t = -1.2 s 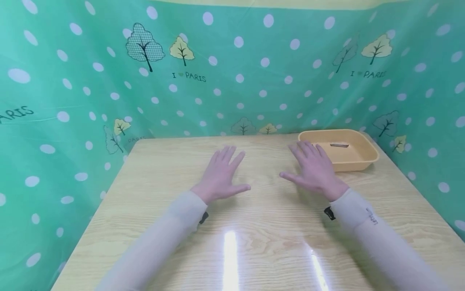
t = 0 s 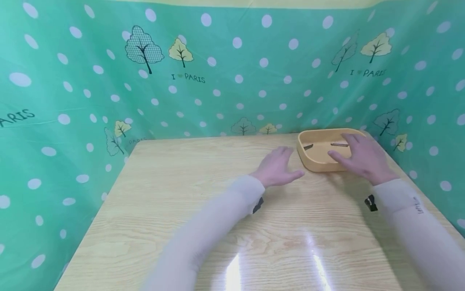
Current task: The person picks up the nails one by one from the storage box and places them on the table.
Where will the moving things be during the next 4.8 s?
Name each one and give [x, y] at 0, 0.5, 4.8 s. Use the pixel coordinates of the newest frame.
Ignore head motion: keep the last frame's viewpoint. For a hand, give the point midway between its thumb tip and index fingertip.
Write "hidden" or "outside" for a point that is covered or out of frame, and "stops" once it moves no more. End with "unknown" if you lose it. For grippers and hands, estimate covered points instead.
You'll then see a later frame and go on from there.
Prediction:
orange plastic storage box: [337, 150] [337, 150] [316, 153]
left hand: [297, 160] [309, 159] [287, 154]
right hand: [337, 143] [358, 143] unknown

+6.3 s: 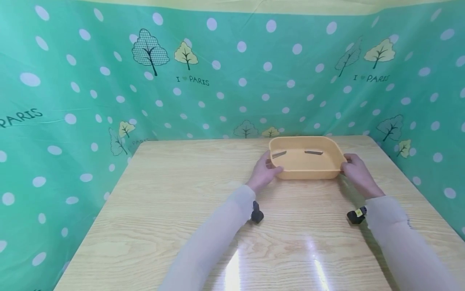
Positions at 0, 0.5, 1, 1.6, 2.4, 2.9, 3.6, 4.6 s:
orange plastic storage box: [307, 158] [302, 157] [296, 158] [290, 158] [283, 159] [281, 159] [278, 159] [271, 160]
left hand: [276, 158] [269, 159] [263, 160] [257, 160] [249, 161] [247, 161] [243, 162] [236, 163]
right hand: [344, 161] [338, 161] [333, 161] [327, 161] [319, 161] [317, 161] [313, 161] [306, 162]

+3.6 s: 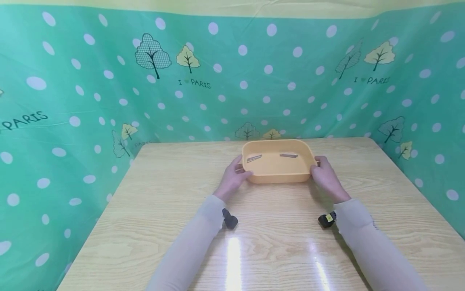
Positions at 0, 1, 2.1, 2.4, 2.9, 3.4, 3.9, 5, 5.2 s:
orange plastic storage box: [279, 161] [272, 162] [265, 163] [263, 163] [261, 163] [259, 164] [258, 164] stops
left hand: [245, 164] [237, 165] [231, 166] [229, 166] [226, 167] [224, 167] [223, 168] stops
right hand: [314, 163] [307, 164] [300, 164] [298, 165] [296, 165] [294, 166] [292, 166] [290, 165] [290, 157]

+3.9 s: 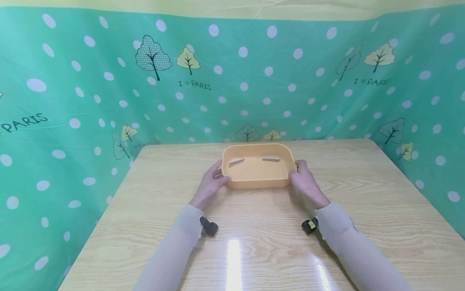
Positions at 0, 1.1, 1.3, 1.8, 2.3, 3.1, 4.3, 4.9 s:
right hand: [293, 168] [291, 167] [290, 158] [266, 145] [242, 150] [231, 160] unknown

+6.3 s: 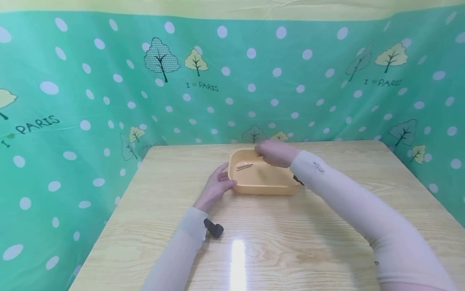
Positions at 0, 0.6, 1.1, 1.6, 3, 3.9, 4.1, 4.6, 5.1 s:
thin dark metal nail: [261, 156] [277, 154] [289, 155] [296, 158] [308, 165] stops
right hand: [260, 158] [275, 156] [288, 158] [295, 160] [305, 166] [305, 168] [305, 169] [305, 168] [303, 165]

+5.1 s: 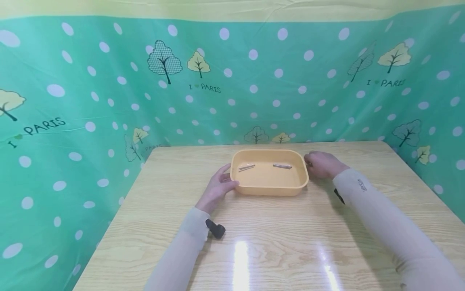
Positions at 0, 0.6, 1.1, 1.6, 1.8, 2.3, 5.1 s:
right hand: [305, 166] [305, 154] [294, 148] [279, 146] [274, 147] [260, 150] unknown

